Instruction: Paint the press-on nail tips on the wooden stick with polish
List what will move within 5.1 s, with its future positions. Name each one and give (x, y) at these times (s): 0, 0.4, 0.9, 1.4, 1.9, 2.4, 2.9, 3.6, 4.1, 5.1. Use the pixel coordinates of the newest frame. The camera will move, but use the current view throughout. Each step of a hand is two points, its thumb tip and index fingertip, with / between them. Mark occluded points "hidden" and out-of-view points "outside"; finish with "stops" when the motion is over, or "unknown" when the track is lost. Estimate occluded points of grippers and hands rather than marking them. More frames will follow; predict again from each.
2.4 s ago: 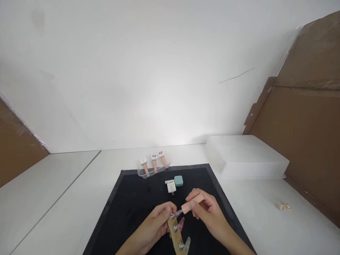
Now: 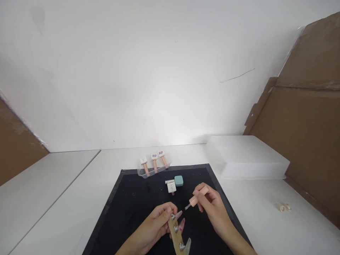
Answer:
nail polish brush with peach handle: (198, 197) (197, 198) (197, 197) (198, 200) (196, 200) (196, 200) (196, 200) (193, 203) (197, 196) (195, 198)
right hand: (193, 189)/(196, 199) (193, 190)/(198, 204) (193, 190)/(196, 201) (196, 190)/(195, 200) (194, 192)/(194, 202) (195, 192)/(196, 205) (194, 190)/(194, 202) (190, 195)/(189, 203) (194, 186)/(195, 197) (193, 190)/(192, 199)

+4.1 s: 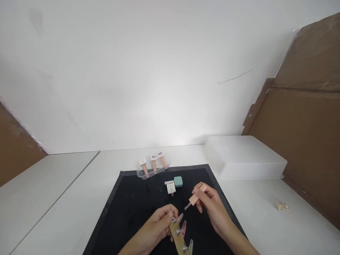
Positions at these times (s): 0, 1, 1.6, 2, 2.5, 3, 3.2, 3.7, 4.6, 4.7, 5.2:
nail polish brush with peach handle: (197, 196) (195, 198) (195, 197) (195, 198) (196, 196) (192, 200) (196, 196) (194, 202) (194, 201) (193, 204) (196, 194)
left hand: (176, 209)/(177, 220) (175, 208)/(177, 218) (174, 207)/(176, 217) (175, 208)/(176, 219) (176, 205)/(177, 216) (177, 205)/(178, 215) (176, 206)/(177, 217) (181, 213)/(181, 223) (181, 214)/(181, 225) (182, 213)/(182, 225) (178, 211)/(179, 222)
right hand: (194, 186)/(195, 197) (193, 190)/(192, 199) (193, 189)/(195, 202) (193, 189)/(195, 201) (195, 188)/(194, 197) (189, 193)/(189, 200) (192, 188)/(196, 200) (190, 194)/(192, 205) (190, 192)/(192, 203) (188, 195)/(190, 206) (192, 186)/(196, 197)

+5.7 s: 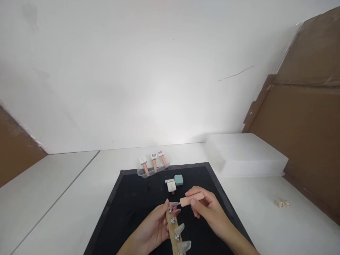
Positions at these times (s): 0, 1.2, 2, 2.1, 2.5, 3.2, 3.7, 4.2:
wooden stick with press-on nail tips: (175, 237) hidden (181, 215) (180, 210) (174, 198) (170, 199) (166, 205) (168, 215)
nail polish brush with peach handle: (191, 200) (189, 200) (196, 185) (196, 184) (194, 186) (190, 190) (191, 190) (196, 196)
right hand: (190, 199)/(185, 197) (188, 200)/(184, 198) (195, 183)/(189, 182) (193, 183)/(189, 182) (190, 188)/(186, 183) (188, 196)/(185, 191) (188, 193)/(184, 188) (199, 191)/(194, 196)

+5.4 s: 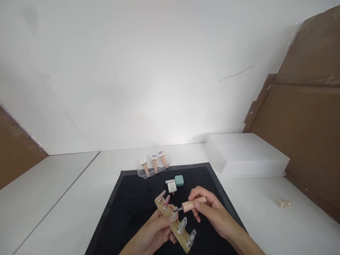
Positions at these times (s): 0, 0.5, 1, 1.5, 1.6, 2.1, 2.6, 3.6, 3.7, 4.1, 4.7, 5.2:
wooden stick with press-on nail tips: (173, 224) (174, 224) (173, 227) (178, 224) (178, 225) (178, 227) (179, 228) stops
nail polish brush with peach handle: (192, 204) (192, 206) (197, 198) (197, 209) (196, 210) (198, 207) (197, 203) (196, 201) (197, 201) (195, 204) (197, 200) (195, 203)
left hand: (177, 214)/(176, 213) (177, 215)/(176, 212) (177, 218)/(177, 219) (186, 223)/(183, 224) (186, 223)/(183, 225) (186, 224)/(183, 226) (187, 226)/(183, 227) (186, 227)/(182, 226) (185, 226)/(182, 225) (186, 225)/(182, 226) (186, 229)/(182, 230) (188, 228)/(182, 231)
right hand: (193, 201)/(190, 203) (191, 203)/(188, 206) (199, 198)/(195, 196) (196, 205)/(197, 216) (195, 208)/(198, 221) (197, 202)/(199, 213) (195, 199)/(198, 211) (193, 198)/(196, 209) (194, 198)/(197, 209) (191, 200)/(196, 213) (194, 195)/(199, 208) (191, 197)/(196, 209)

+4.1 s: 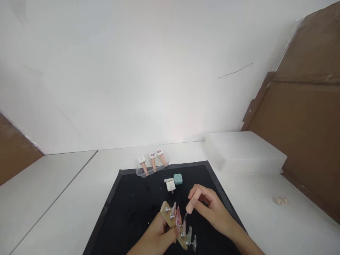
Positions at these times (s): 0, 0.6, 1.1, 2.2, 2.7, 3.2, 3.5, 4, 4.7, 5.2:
wooden stick with press-on nail tips: (176, 227) (176, 229) (177, 229) (172, 225) (171, 226) (171, 226) (170, 224) (169, 222) (170, 224) (172, 223)
nail polish brush with peach handle: (193, 202) (195, 198) (193, 202) (189, 208) (193, 199) (191, 199) (189, 207) (188, 205) (195, 205) (191, 207)
left hand: (183, 224)/(179, 224) (184, 228)/(179, 228) (185, 226)/(180, 229) (176, 217)/(175, 216) (177, 217)/(174, 219) (175, 218)/(173, 215) (172, 219)/(171, 217) (171, 213)/(169, 219) (178, 214)/(174, 217) (178, 216)/(176, 219)
right hand: (189, 198)/(194, 212) (192, 193)/(197, 206) (189, 195)/(194, 207) (190, 209)/(185, 205) (193, 197)/(190, 198) (188, 197)/(187, 200) (189, 210)/(185, 203) (188, 207)/(182, 205) (192, 196)/(189, 202) (187, 203)/(185, 207)

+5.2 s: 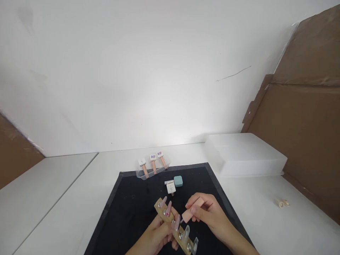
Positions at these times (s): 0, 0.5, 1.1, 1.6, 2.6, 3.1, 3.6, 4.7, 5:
nail polish brush with peach handle: (192, 210) (197, 206) (197, 202) (196, 205) (195, 209) (195, 209) (196, 208) (195, 212) (198, 207)
left hand: (179, 220)/(177, 222) (180, 222)/(178, 226) (181, 228)/(178, 231) (181, 227)/(180, 233) (183, 233)/(178, 236) (182, 236)/(179, 237) stops
right hand: (188, 206)/(186, 210) (195, 195)/(195, 209) (193, 194)/(199, 211) (190, 197)/(200, 213) (189, 202)/(199, 219) (188, 202)/(198, 219) (189, 200)/(199, 218) (187, 205)/(198, 223) (192, 198)/(200, 215)

